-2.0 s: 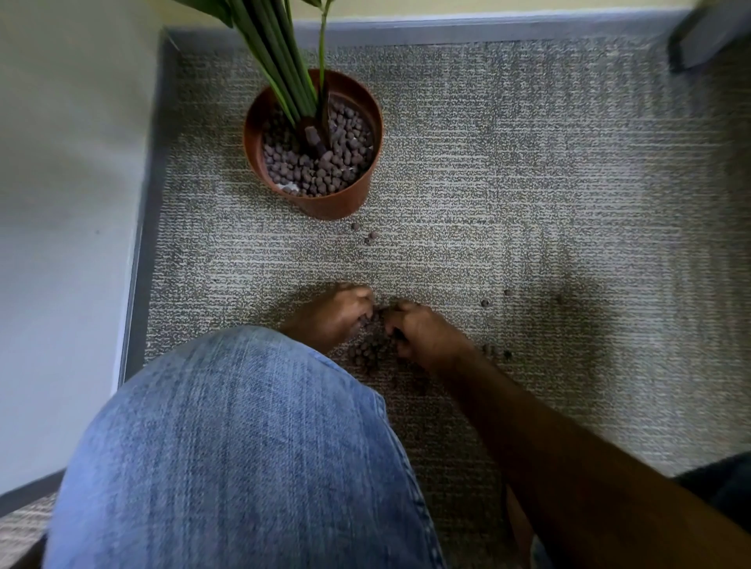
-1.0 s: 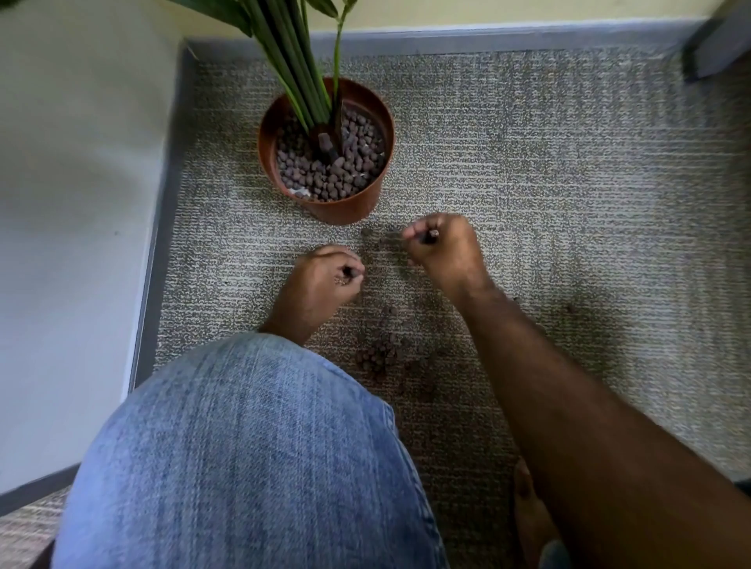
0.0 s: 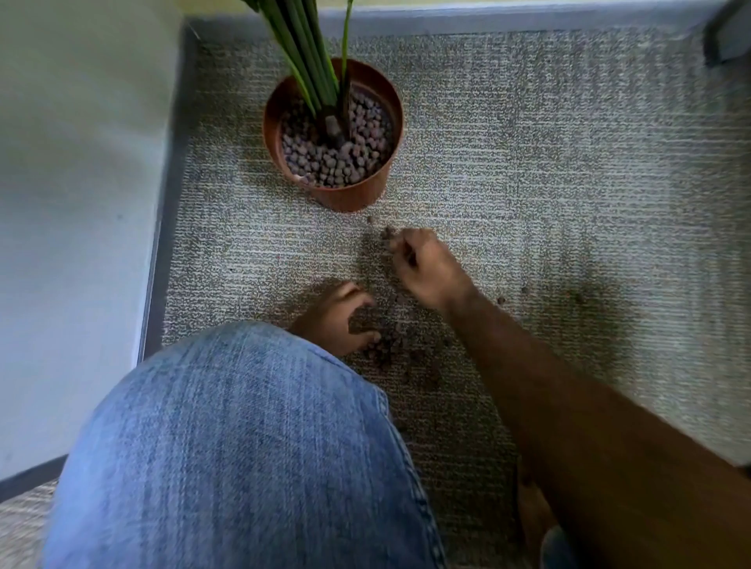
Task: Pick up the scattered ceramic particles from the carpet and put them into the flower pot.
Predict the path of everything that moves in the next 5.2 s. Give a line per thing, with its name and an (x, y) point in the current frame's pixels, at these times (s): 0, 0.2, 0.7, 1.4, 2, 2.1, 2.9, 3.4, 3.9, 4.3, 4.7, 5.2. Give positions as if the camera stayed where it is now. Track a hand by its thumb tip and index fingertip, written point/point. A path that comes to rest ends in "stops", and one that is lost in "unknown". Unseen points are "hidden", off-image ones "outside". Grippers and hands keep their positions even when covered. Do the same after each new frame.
handful of brown clay pebbles: (383, 348) (383, 348) (386, 347) (371, 309) (354, 255) (354, 228) (292, 177) hidden hidden hidden hidden hidden
handful of brown clay pebbles: hidden hidden hidden (415, 302) (424, 294) (425, 294) (448, 290) (461, 301) (420, 185) (344, 114) hidden hidden
left hand: (379, 337)/(373, 306) (389, 367)/(374, 314) (387, 362)/(377, 335) (375, 313)/(378, 303) (373, 261)/(372, 251) (373, 237)/(372, 225) (288, 188)/(308, 164) (279, 175)/(312, 153) (303, 368)/(288, 362) (317, 371)/(316, 367) (357, 304)/(364, 297) (399, 330)/(390, 288)
right hand: (398, 263)/(393, 263) (404, 345)/(404, 310) (392, 336)/(381, 319) (418, 305)/(412, 300) (425, 303)/(423, 296) (424, 303)/(423, 296) (439, 306)/(448, 293) (454, 318)/(458, 312) (402, 199)/(402, 197) (344, 130)/(335, 124) (387, 134)/(368, 132) (539, 268)/(554, 266)

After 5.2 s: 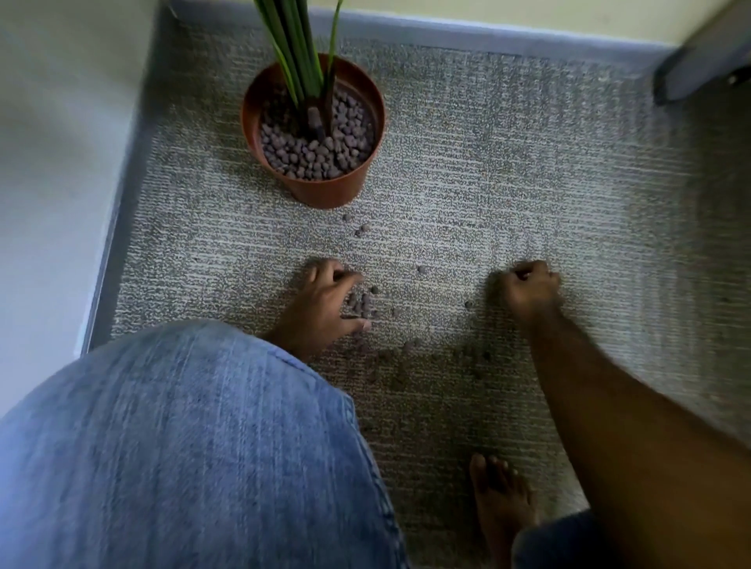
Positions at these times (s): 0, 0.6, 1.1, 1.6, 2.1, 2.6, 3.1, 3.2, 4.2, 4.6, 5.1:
handful of brown clay pebbles: (359, 306) (369, 320) (368, 325) (368, 332) (352, 317) (307, 172) hidden hidden hidden hidden hidden
few brown clay pebbles: (360, 230) (360, 230) (360, 230) (360, 230) (360, 230) (360, 230) (360, 230) (360, 230) (356, 230) (346, 236) (304, 193)
left hand: (370, 329)/(362, 286) (375, 330)/(375, 321) (364, 330)/(373, 327) (358, 338)/(367, 334) (356, 319)/(365, 319) (317, 178)/(325, 169) (332, 226)/(343, 215) (342, 246)/(354, 230) (344, 238)/(356, 236) (343, 240)/(349, 238) (315, 190)/(315, 180)
right hand: (505, 275)/(519, 274) (444, 318)/(440, 310) (382, 318)/(376, 306) (377, 332)/(376, 326) (384, 332)/(379, 327) (341, 147)/(346, 141) (405, 210)/(404, 209) (411, 246)/(417, 238) (378, 318)/(368, 313) (378, 313)/(372, 306) (382, 270)/(382, 258)

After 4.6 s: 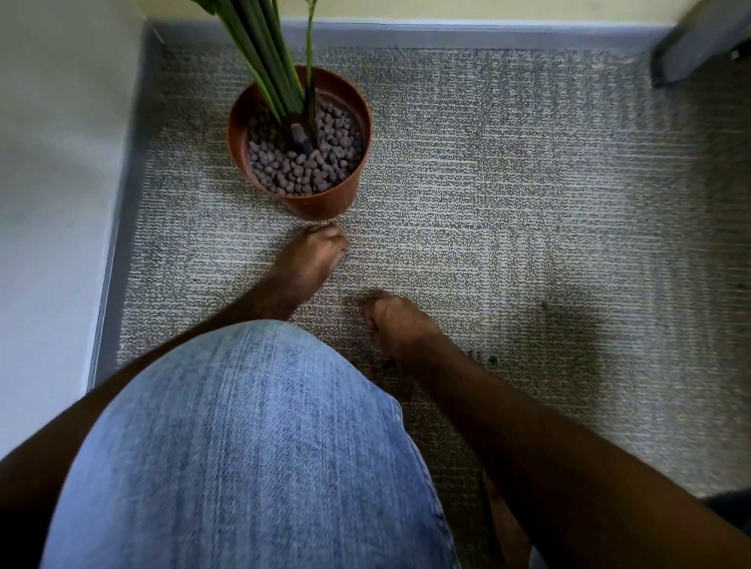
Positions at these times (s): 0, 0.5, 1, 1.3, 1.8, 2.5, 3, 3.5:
few brown clay pebbles: (341, 248) (293, 210) (270, 166) hidden hidden hidden hidden hidden
handful of brown clay pebbles: (481, 357) (481, 357) (481, 357) (481, 357) (467, 357) (445, 358) (468, 335) (418, 350)
left hand: (339, 252)/(345, 249) (304, 206)/(304, 197) (277, 172)/(282, 158) (356, 318)/(361, 294) (389, 398)/(385, 353) (353, 402)/(366, 386) (373, 371)/(381, 366) (376, 373)/(384, 371)
right hand: (379, 324)/(372, 317) (378, 281)/(378, 269) (340, 156)/(325, 156) (417, 228)/(417, 229) (461, 341)/(501, 331) (444, 370)/(441, 360) (461, 346)/(457, 343) (415, 356)/(411, 355)

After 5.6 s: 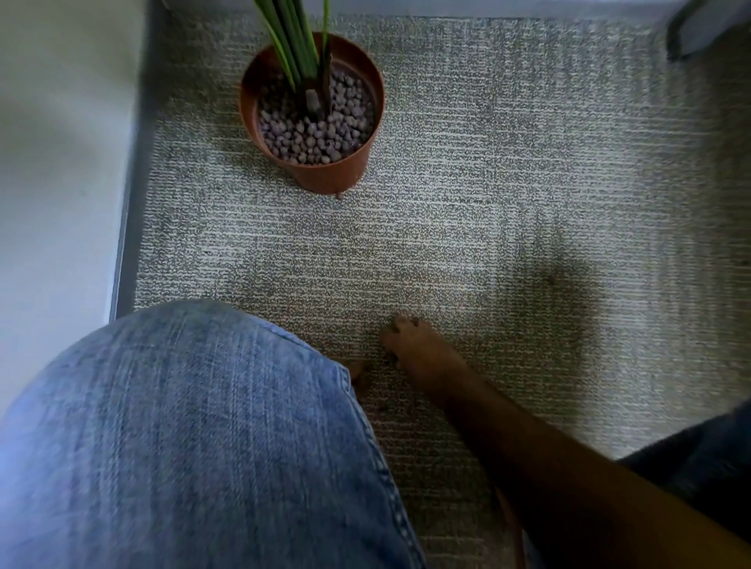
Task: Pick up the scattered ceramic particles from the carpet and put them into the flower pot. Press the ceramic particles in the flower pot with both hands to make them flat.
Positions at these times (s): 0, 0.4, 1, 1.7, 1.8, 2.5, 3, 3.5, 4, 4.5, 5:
handful of brown clay pebbles: hidden (402, 342) (379, 137) hidden hidden hidden hidden hidden hidden hidden hidden
few brown clay pebbles: hidden hidden hidden hidden hidden (350, 315) (346, 231) hidden hidden hidden (302, 137)
right hand: (399, 347)/(385, 331) (408, 344)/(402, 343) (358, 155)/(355, 140) (403, 250)/(400, 251) (403, 328)/(400, 325) (377, 379)/(379, 370) (446, 303)/(454, 297) (406, 295)/(396, 281) (446, 297)/(446, 293) (541, 283)/(542, 277) (473, 211)/(474, 204)

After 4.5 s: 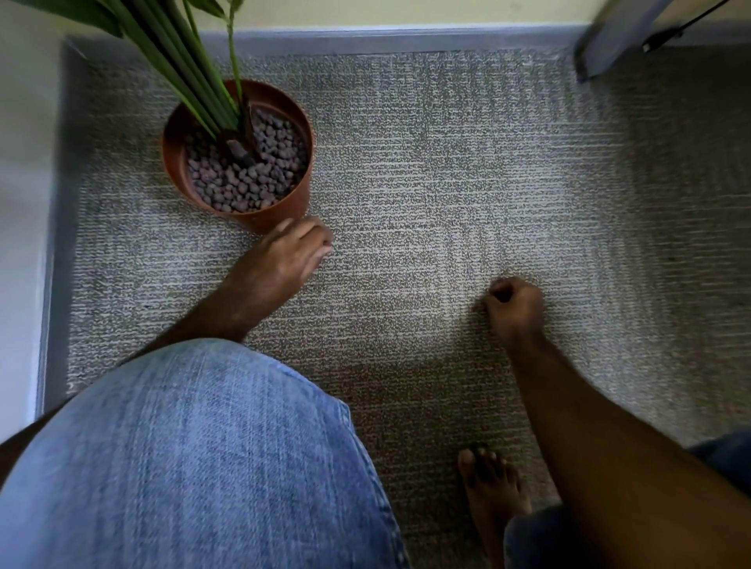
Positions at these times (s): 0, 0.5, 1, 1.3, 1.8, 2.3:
left hand: (327, 249)/(328, 244) (235, 192)/(235, 181) (251, 229)/(230, 191) (265, 215)/(213, 171) (258, 237)/(207, 174) (215, 229)/(162, 171)
right hand: (492, 300)/(493, 294) (415, 240)/(415, 234) (252, 202)/(250, 191) (268, 183)/(274, 150) (272, 198)/(275, 166) (299, 232)/(307, 175)

